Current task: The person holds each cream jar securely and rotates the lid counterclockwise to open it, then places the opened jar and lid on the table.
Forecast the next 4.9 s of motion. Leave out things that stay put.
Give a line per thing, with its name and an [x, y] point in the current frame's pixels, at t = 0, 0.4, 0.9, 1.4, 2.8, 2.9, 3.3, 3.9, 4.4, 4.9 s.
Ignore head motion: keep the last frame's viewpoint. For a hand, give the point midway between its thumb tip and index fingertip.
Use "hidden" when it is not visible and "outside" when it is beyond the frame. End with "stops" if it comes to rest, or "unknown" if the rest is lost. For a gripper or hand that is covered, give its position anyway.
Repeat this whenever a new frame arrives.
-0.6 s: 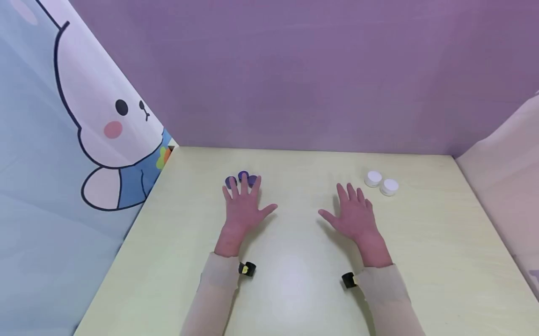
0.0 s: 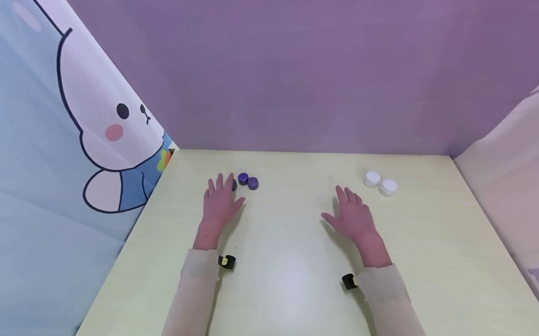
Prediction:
small purple cream jar: [233, 188] [233, 188] [233, 188] [233, 188] [230, 186] [230, 187] [233, 185] [250, 186] [266, 192] [287, 201]
purple jar lid: [233, 184] [233, 184] [233, 184] [233, 184] [229, 183] [229, 183] [232, 182] [250, 183] [267, 189] [287, 198]
left hand: [235, 185] [224, 182] [225, 183] [228, 184] [228, 185] [228, 185] [232, 184] [249, 186] [266, 192] [287, 201]
right hand: [330, 199] [328, 203] [324, 203] [320, 210] [282, 220] [281, 221] [282, 223] [292, 220] [300, 218] [311, 217]

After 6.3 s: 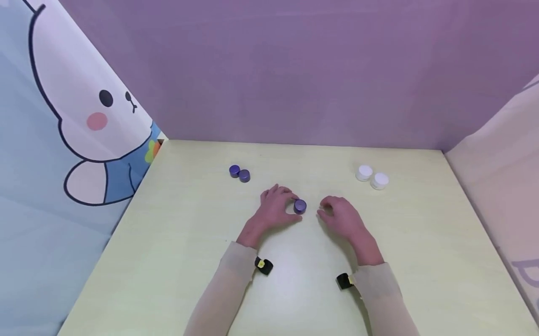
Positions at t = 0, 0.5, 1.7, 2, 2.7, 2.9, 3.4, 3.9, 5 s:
right hand: [317, 209] [318, 208] [312, 210] [311, 210] [311, 206] [307, 206] [301, 204] [299, 207] [302, 200]

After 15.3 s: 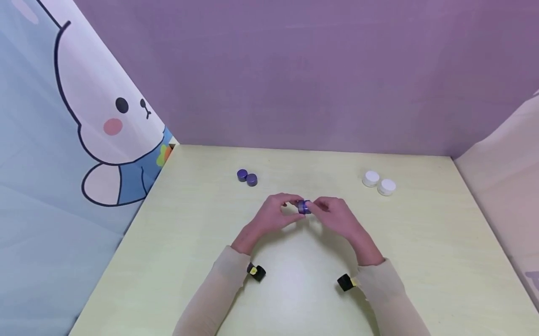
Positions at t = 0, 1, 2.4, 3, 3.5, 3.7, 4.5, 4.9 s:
purple jar lid: [308, 206] [307, 205] [308, 204] [320, 201] [335, 198] [339, 198] [343, 199] [348, 200]
right hand: [306, 207] [307, 203] [308, 208] [318, 202] [333, 200] [339, 199] [342, 200] [347, 200]

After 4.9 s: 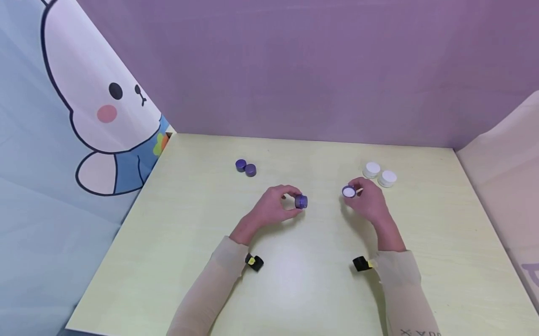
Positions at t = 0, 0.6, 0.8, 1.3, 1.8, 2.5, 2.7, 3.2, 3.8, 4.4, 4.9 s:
small purple cream jar: [301, 202] [300, 202] [300, 202] [300, 202] [300, 201] [300, 200] [299, 200] [298, 198] [296, 199] [288, 191] [283, 192]
left hand: [300, 205] [299, 205] [298, 204] [299, 204] [299, 204] [299, 203] [298, 202] [299, 199] [297, 200] [288, 192] [283, 193]
right hand: [347, 193] [348, 196] [347, 198] [348, 201] [348, 202] [347, 194] [341, 192] [326, 195] [324, 197] [317, 200] [316, 198]

